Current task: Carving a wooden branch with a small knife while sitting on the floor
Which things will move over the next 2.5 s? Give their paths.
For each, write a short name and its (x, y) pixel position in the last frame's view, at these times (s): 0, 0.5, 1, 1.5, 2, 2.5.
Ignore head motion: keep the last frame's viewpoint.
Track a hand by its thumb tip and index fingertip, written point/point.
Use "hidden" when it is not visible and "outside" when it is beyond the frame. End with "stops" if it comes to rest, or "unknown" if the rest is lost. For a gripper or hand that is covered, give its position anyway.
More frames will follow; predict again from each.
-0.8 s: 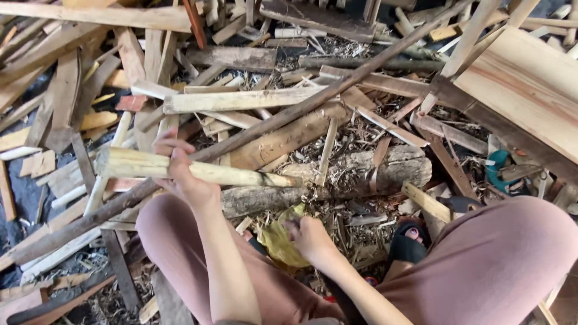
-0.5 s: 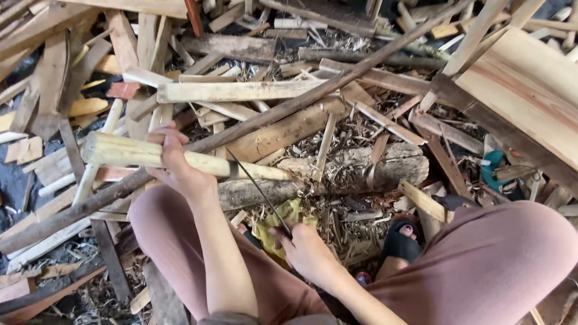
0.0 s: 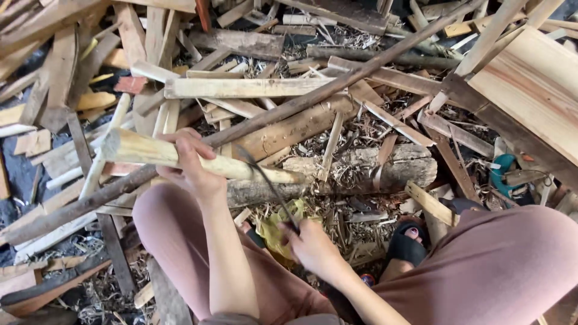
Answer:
left hand: (185, 143)/(186, 143) (166, 150)/(179, 143) (155, 144)/(187, 146) (153, 135)/(180, 142) (153, 139)/(168, 137) (148, 125)/(177, 144)

